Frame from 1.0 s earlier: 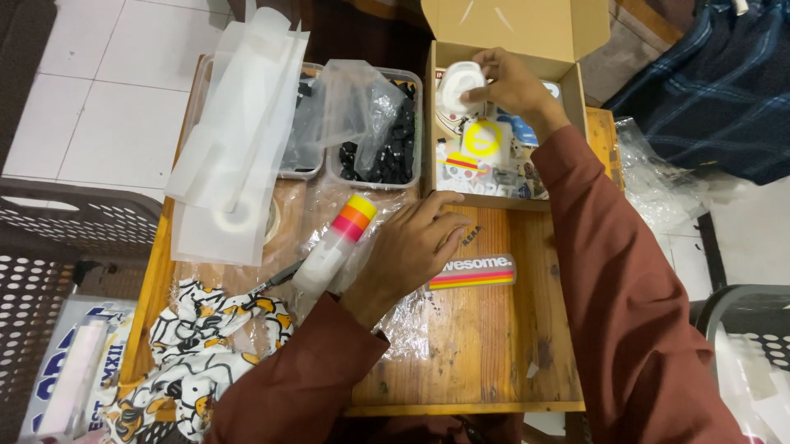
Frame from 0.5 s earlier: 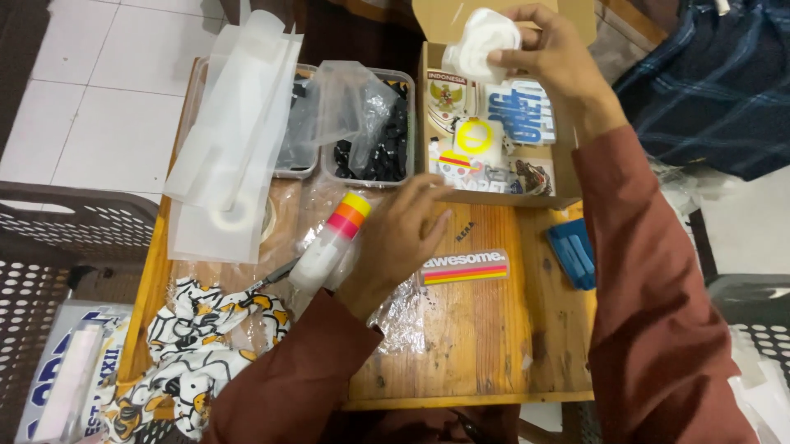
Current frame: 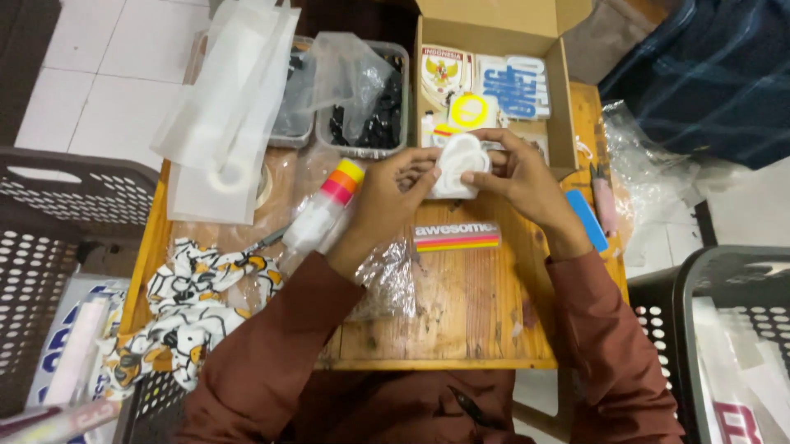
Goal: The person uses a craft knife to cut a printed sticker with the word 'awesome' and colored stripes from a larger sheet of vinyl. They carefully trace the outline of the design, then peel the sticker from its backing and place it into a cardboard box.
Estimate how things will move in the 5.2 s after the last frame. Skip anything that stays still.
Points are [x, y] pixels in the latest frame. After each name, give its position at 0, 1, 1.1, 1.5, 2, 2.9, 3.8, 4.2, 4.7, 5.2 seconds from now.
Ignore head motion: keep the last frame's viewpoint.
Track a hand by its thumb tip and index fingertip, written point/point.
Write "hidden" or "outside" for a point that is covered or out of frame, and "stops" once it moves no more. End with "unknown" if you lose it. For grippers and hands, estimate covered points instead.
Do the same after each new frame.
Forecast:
stack of white ring-shaped stickers: [459, 166] [453, 169] [453, 169] [460, 202] [456, 202] [457, 205] stops
striped 'awesome' sticker: [456, 236] [456, 235] [461, 228] [477, 250] [477, 251] [472, 245] [474, 257] [458, 251] stops
left hand: [435, 174]/[438, 153] [433, 177]/[433, 159] [433, 178]/[432, 159] [443, 208]/[449, 184] [440, 213]/[455, 169] [441, 212]/[459, 189] [449, 222]/[449, 216] [453, 220]/[456, 213] [444, 217]/[450, 212] [441, 209]/[445, 209]
right hand: [461, 181]/[465, 135] [487, 245]/[485, 219] [492, 245]/[491, 223] [510, 253]/[506, 245] [503, 256]/[506, 246] [500, 252]/[502, 244] [501, 258]/[508, 243] [512, 136]/[540, 138] [435, 95]/[451, 52] [457, 95]/[464, 72]

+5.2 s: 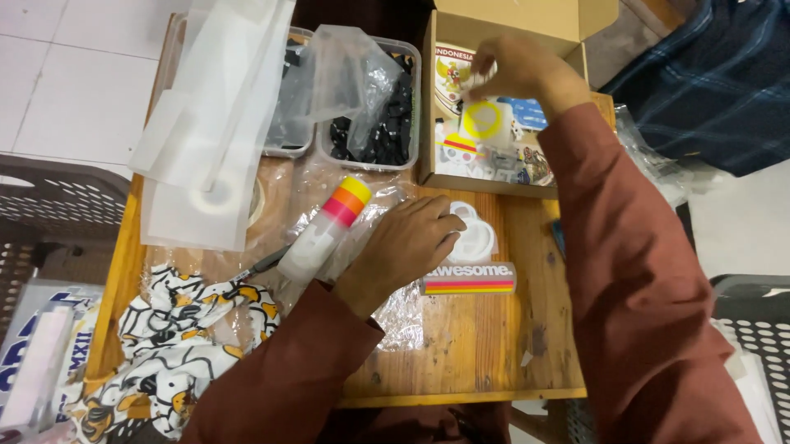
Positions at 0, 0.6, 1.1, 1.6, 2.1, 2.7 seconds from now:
bunch of yellow smiley stickers: [484, 121] [502, 109] [554, 86] [517, 93] [529, 78] [469, 64]
right hand: [469, 102]/[477, 76] [515, 98]/[517, 90] [577, 68]/[576, 58] [519, 77]/[532, 61] [531, 58]/[531, 46] [471, 51]/[464, 35]

